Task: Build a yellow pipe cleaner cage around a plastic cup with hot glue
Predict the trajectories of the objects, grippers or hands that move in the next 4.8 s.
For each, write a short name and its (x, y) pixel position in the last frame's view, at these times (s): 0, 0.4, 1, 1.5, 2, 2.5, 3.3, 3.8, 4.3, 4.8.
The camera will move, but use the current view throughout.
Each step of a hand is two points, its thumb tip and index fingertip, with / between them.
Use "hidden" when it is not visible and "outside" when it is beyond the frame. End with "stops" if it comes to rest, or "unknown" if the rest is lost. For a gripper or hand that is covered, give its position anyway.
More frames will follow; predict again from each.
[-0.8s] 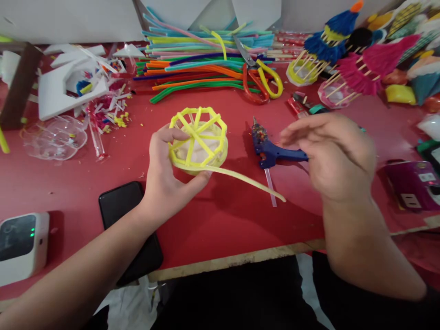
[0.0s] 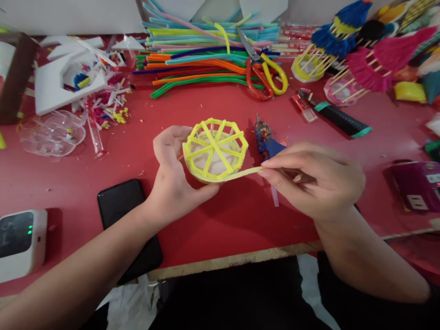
yellow pipe cleaner cage with plastic cup: (215, 150) (214, 151) (205, 146) (216, 151) (218, 153) (219, 154) (222, 161) (224, 168) (223, 162) (224, 161)
pale yellow pipe cleaner: (254, 171) (254, 171) (242, 179) (248, 177) (250, 173) (250, 172) (257, 172) (258, 176) (242, 181) (241, 180)
left hand: (220, 183)/(195, 137) (219, 186)/(192, 137) (214, 178)/(190, 134) (225, 186)/(197, 138) (219, 187)/(199, 141) (216, 188)/(201, 142) (222, 191)/(214, 151) (214, 195)/(219, 148) (205, 195)/(221, 150) (219, 185)/(222, 178)
right hand: (258, 168)/(260, 173) (259, 170)/(261, 175) (242, 183)/(244, 189) (248, 178)/(255, 189) (252, 170)/(252, 174) (256, 168)/(253, 172) (262, 164)/(265, 169) (261, 175)/(252, 179) (249, 180)/(240, 183) (246, 182)/(236, 183)

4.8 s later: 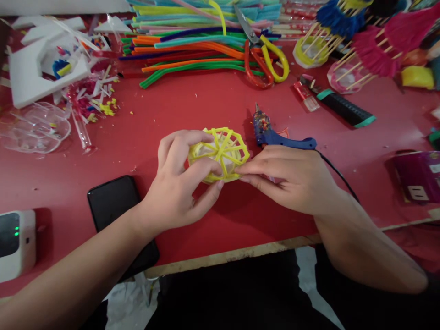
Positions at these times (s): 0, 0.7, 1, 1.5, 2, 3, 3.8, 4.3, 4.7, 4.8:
yellow pipe cleaner cage with plastic cup: (219, 155) (219, 155) (220, 155) (217, 155) (214, 154) (212, 152) (210, 152) (202, 150) stops
blue hot glue gun: (269, 136) (269, 136) (269, 136) (269, 136) (269, 136) (269, 136) (269, 136) (289, 116) (310, 157) (313, 163)
pale yellow pipe cleaner: (238, 175) (236, 175) (237, 175) (236, 176) (235, 176) (242, 177) (261, 212) (263, 203) (280, 203) (278, 206)
left hand: (215, 181)/(217, 173) (214, 181)/(217, 177) (214, 184)/(219, 175) (216, 182)/(223, 179) (215, 180)/(220, 173) (216, 175)/(217, 176) (213, 173)/(216, 172) (201, 166)/(208, 165) stops
right hand: (243, 176)/(233, 178) (242, 174)/(233, 177) (241, 175)/(233, 177) (241, 180)/(229, 179) (240, 175)/(239, 179) (237, 176)/(234, 179) (271, 162)/(256, 155) (287, 136)/(287, 118) unknown

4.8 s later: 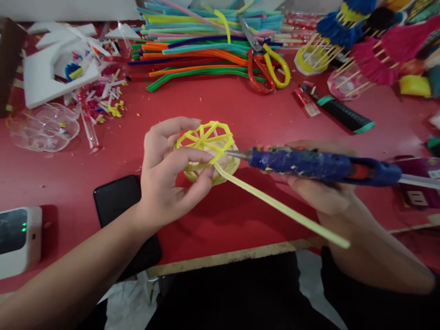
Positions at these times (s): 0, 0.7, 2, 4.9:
blue hot glue gun: (315, 165) (298, 171) (312, 163) hidden
pale yellow pipe cleaner: (280, 206) (284, 209) (281, 208) (270, 231)
right hand: (282, 174)/(281, 176) (283, 179)/(281, 180) (291, 173)/(292, 174) unknown

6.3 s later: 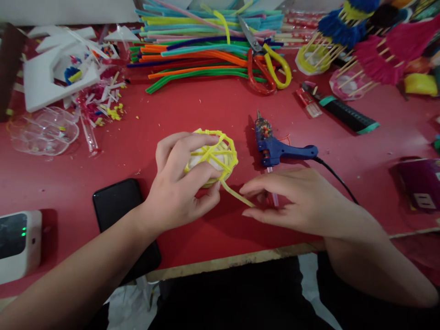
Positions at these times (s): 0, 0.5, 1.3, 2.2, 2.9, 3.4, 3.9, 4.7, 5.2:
yellow pipe cleaner cage with plastic cup: (210, 158) (211, 157) (212, 159) (217, 167) (217, 167) (217, 167) (221, 172) (223, 179) (225, 185)
pale yellow pipe cleaner: (242, 199) (245, 174) (245, 167) (248, 167) (250, 176) (250, 173) (251, 173) (254, 171) (253, 180)
left hand: (211, 178)/(213, 179) (211, 180)/(214, 180) (213, 182)/(215, 181) (211, 192)/(216, 194) (211, 192)/(216, 193) (212, 193)/(215, 194) (216, 198)/(221, 199) (213, 205)/(217, 210) (206, 210)/(215, 214)
right hand: (243, 205)/(241, 199) (257, 173)/(251, 178) (250, 167)/(248, 173) (259, 158)/(248, 164) (264, 163)/(253, 174) (264, 161)/(255, 169) (260, 162)/(252, 170) (253, 168)/(249, 171) (255, 181)/(238, 178)

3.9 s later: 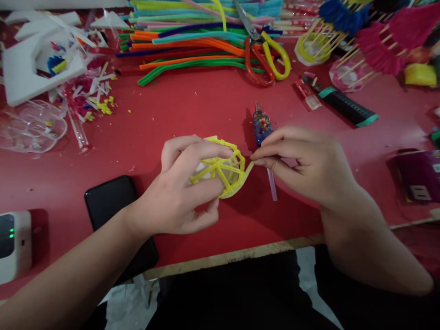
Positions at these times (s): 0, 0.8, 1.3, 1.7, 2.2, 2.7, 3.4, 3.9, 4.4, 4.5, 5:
yellow pipe cleaner cage with plastic cup: (217, 168) (220, 175) (222, 181) (218, 163) (213, 152) (211, 154) (213, 158) (213, 160) (213, 163) stops
pale yellow pipe cleaner: (249, 168) (252, 165) (250, 175) (252, 169) (247, 170) (245, 167) (241, 160) (239, 161) (240, 167) stops
left hand: (213, 194)/(218, 196) (210, 201)/(213, 206) (203, 207)/(211, 210) (201, 188)/(215, 177) (218, 181)/(223, 174) (215, 179)/(220, 177) (217, 183)/(219, 181) (216, 185)/(219, 184) (218, 190)/(219, 187) (221, 194)/(220, 189) (214, 191)/(220, 189)
right hand: (258, 156)/(249, 164) (251, 163)/(247, 166) (252, 176)/(235, 174) (247, 172)/(235, 169) (234, 175)/(225, 170) (247, 164)/(245, 162) (240, 156)/(238, 157) (240, 161)/(233, 161) (238, 170)/(234, 166) (238, 171)/(231, 168) (238, 170)/(229, 169)

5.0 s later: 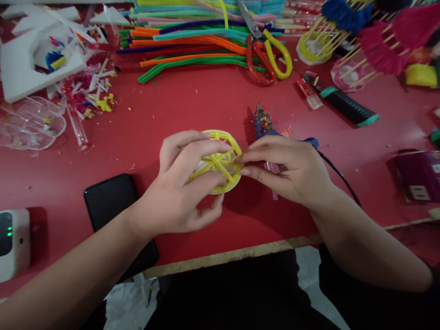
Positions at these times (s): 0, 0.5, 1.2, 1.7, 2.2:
yellow pipe cleaner cage with plastic cup: (215, 162) (214, 158) (209, 155) stops
pale yellow pipe cleaner: (241, 169) (243, 166) (237, 185) (236, 183) (233, 189)
left hand: (215, 190)/(221, 187) (214, 183)/(215, 185) (212, 183)/(216, 180) stops
right hand: (239, 169)/(231, 168) (240, 169)/(238, 167) (243, 187)/(253, 195) (241, 185)/(242, 191) (237, 193)/(242, 200)

